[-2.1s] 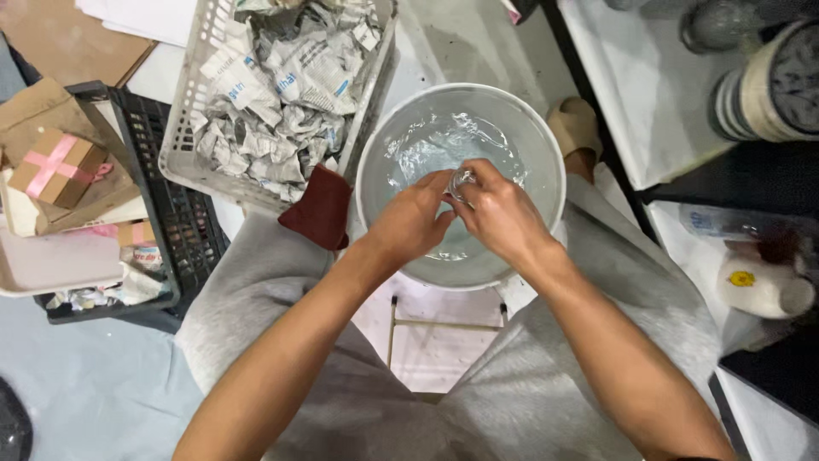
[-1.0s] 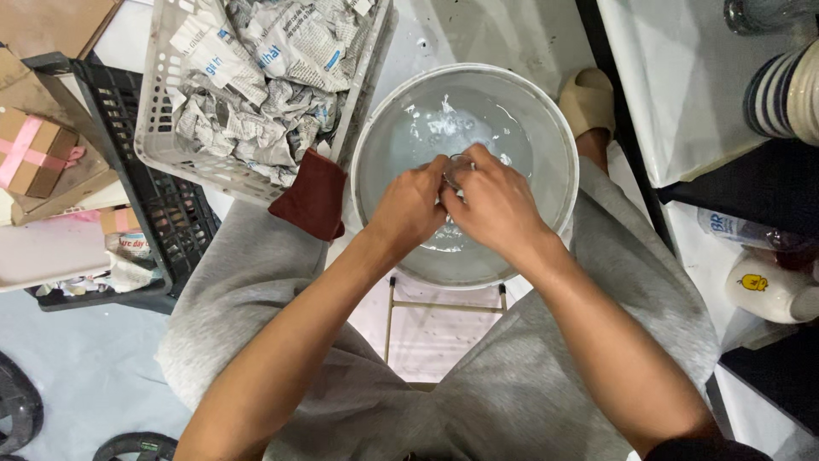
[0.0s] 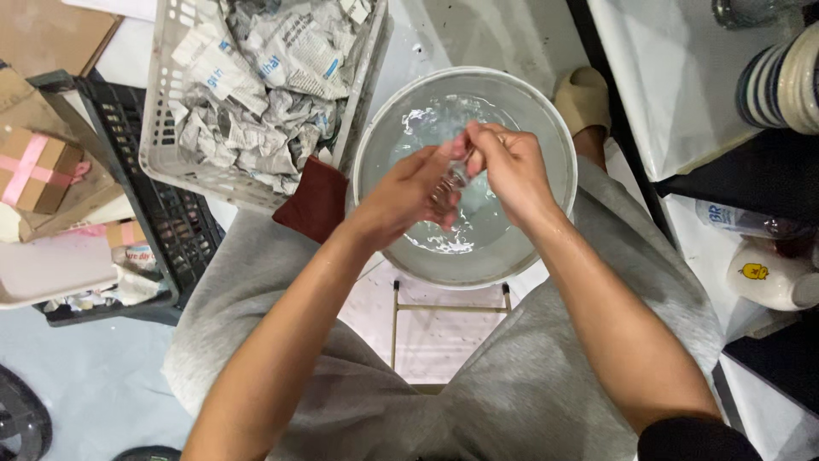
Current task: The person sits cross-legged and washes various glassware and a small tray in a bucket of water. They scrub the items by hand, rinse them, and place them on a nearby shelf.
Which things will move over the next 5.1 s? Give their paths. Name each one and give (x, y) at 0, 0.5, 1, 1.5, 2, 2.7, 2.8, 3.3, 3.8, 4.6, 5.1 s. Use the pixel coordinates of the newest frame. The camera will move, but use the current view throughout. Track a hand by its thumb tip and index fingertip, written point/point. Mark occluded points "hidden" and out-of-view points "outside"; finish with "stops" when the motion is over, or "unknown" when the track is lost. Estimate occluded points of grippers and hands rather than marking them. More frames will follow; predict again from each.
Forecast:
small clear shot glass: (452, 177) (444, 182) (450, 183) (467, 161) (456, 170) (439, 175) (435, 169) (439, 188) (440, 193) (463, 184) (448, 178)
left hand: (455, 159)/(466, 162) (457, 205)/(459, 168) (465, 188)/(450, 179) (470, 170)/(477, 149) (460, 160)/(473, 147) (442, 143)/(436, 149) (450, 150)/(436, 150) (459, 158)/(441, 156) (440, 156)/(437, 150) (459, 211)/(458, 199) (408, 226)/(401, 218)
right hand: (472, 128)/(468, 164) (446, 149)/(451, 173) (451, 144)/(471, 174) (500, 111)/(490, 143) (478, 116)/(466, 148) (435, 208)/(444, 204) (438, 197)/(455, 195) (429, 221)/(439, 228) (435, 216)/(443, 194) (471, 153)/(484, 151) (460, 223)/(449, 174)

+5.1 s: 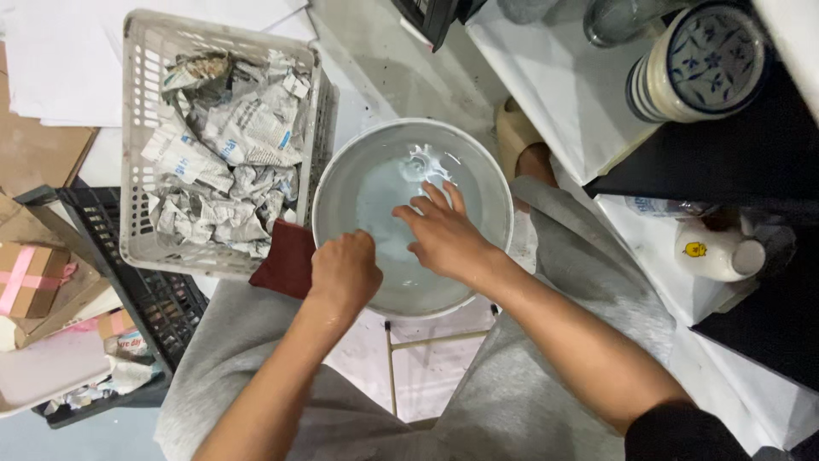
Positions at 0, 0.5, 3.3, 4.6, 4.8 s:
left hand: (372, 261)/(365, 256) (384, 231)/(373, 224) (718, 58)/outside (392, 244)/(382, 225) (394, 247)/(384, 229)
right hand: (416, 249)/(395, 208) (436, 239)/(432, 235) (468, 164)/(462, 136) (418, 189)/(433, 170) (412, 188)/(427, 165)

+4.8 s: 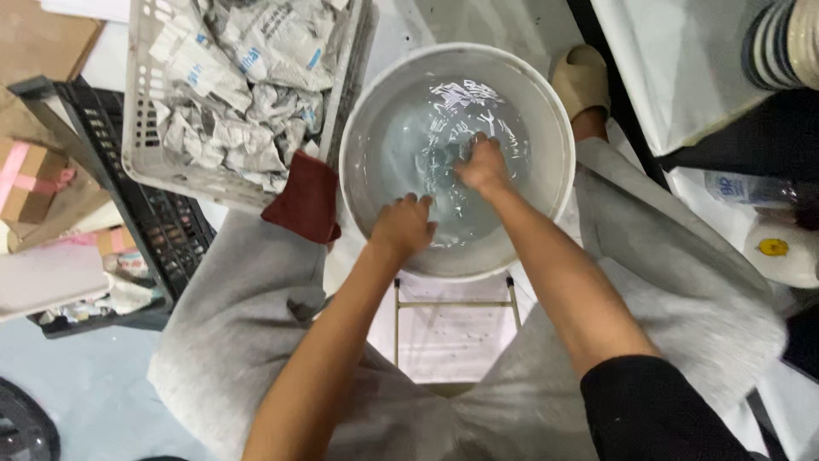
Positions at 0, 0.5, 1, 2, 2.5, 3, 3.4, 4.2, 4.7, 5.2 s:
clear patterned glass: hidden hidden hidden hidden hidden (575, 64) (461, 143) (423, 161) (415, 150) (409, 149)
green scouring sponge: (457, 156) (451, 169) (454, 159) hidden hidden (490, 176) stops
left hand: (433, 226)/(425, 206) (433, 205)/(425, 192) (432, 205)/(425, 192) (509, 75)/(523, 27) unknown
right hand: (456, 165)/(476, 141) (461, 179)/(471, 147) (465, 172)/(467, 158) (464, 209)/(451, 165) (600, 47)/(629, 12) (527, 81)/(595, 21) (451, 172)/(461, 112) (421, 171)/(425, 167) (421, 157)/(414, 159) (413, 152)/(428, 132)

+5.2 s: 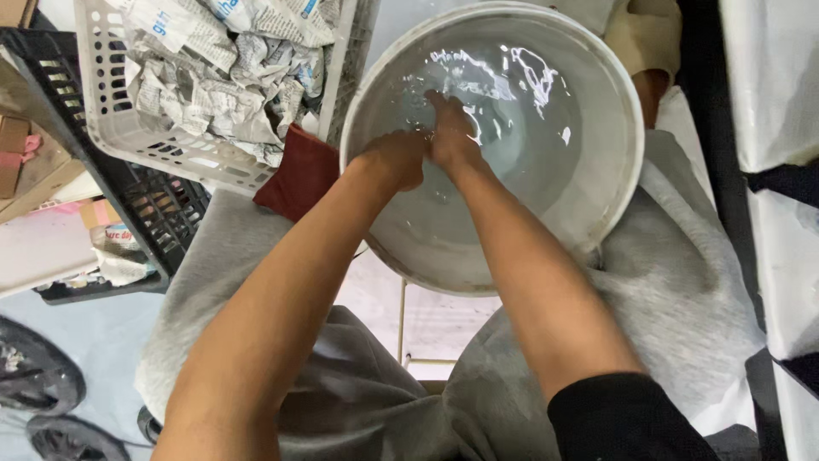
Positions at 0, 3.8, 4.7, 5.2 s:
right hand: (422, 116)/(441, 91) outside unknown

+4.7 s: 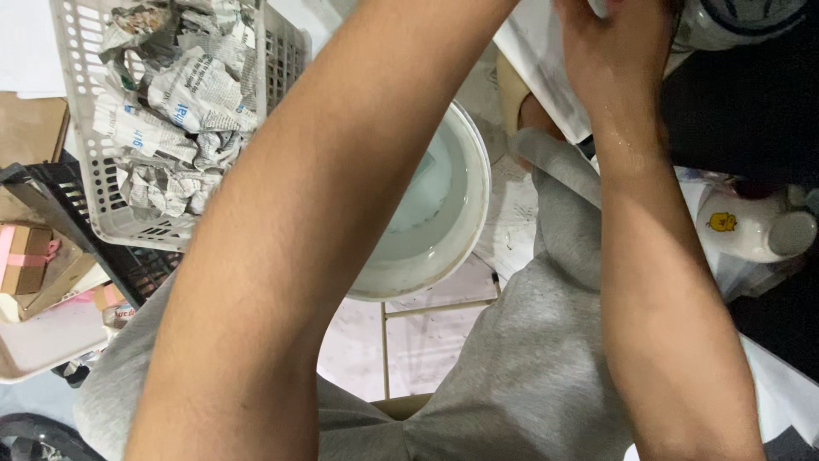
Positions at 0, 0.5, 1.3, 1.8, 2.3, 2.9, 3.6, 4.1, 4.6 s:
tall clear drinking glass: hidden hidden (385, 157) (395, 175) (400, 172) (389, 180) (379, 166) (364, 172) (361, 196)

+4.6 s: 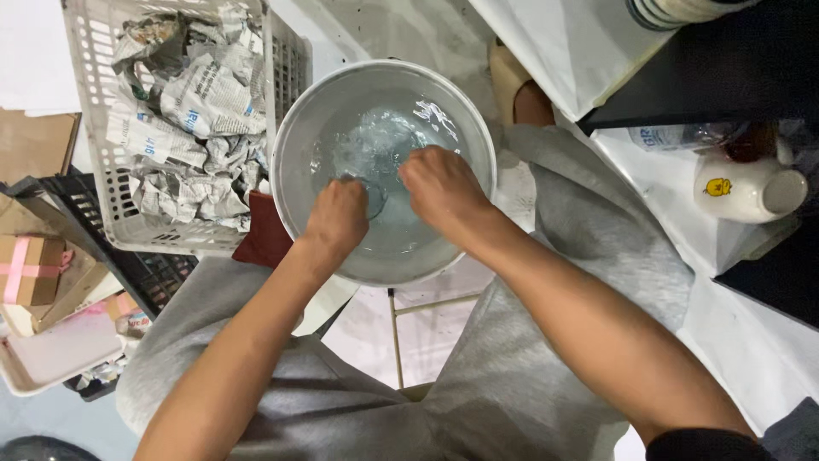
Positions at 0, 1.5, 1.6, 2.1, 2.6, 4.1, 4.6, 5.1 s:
tall clear drinking glass: (367, 195) hidden hidden hidden (351, 187) stops
clear dark-rimmed tumbler: hidden hidden (460, 67) (410, 168) (408, 176) (405, 168) (410, 178) (407, 170)
left hand: (350, 209)/(358, 207) (390, 220)/(381, 182) (391, 216)/(378, 167) (377, 221)/(394, 167) (382, 226)/(405, 198) (398, 213)/(403, 171) (364, 195)/(358, 141) (373, 203)/(361, 166)

